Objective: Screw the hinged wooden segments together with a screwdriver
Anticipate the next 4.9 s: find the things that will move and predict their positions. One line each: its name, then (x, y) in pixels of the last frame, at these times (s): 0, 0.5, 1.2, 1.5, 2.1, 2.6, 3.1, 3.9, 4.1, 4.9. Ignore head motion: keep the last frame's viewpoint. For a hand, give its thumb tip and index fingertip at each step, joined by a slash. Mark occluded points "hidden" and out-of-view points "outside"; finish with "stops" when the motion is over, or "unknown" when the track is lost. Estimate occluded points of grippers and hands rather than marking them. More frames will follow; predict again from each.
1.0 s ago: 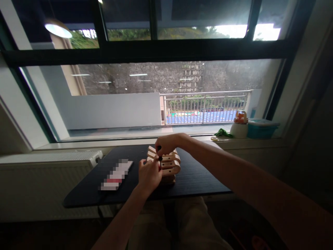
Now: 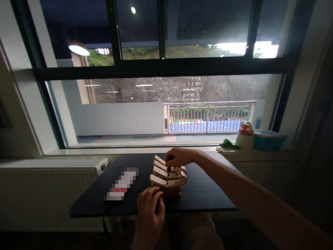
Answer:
left hand: (159, 198)/(163, 193) (161, 198)/(165, 194) (167, 193)/(170, 184) (165, 183)/(166, 178) (165, 181)/(168, 183) stops

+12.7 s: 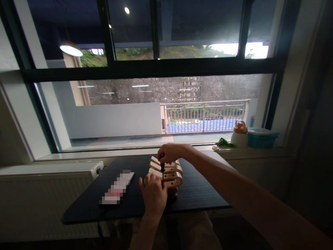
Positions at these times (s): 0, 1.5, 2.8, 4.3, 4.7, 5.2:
left hand: (162, 182)/(163, 181) (157, 188)/(159, 178) (161, 188)/(157, 180) (169, 193)/(174, 187) stops
right hand: (163, 162)/(160, 163) (166, 165)/(163, 165) (166, 166)/(163, 166) (165, 163)/(164, 165) (166, 163)/(164, 164) (166, 164)/(166, 166)

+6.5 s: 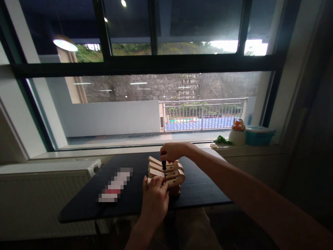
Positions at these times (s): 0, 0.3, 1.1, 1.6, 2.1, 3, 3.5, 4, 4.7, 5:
right hand: (163, 161)/(163, 163) (164, 162)/(160, 162) (161, 159)/(163, 162) (162, 160)/(162, 162) (163, 161)/(160, 161) (160, 160)/(163, 162) (165, 163)/(159, 154) (158, 167)/(159, 166) unknown

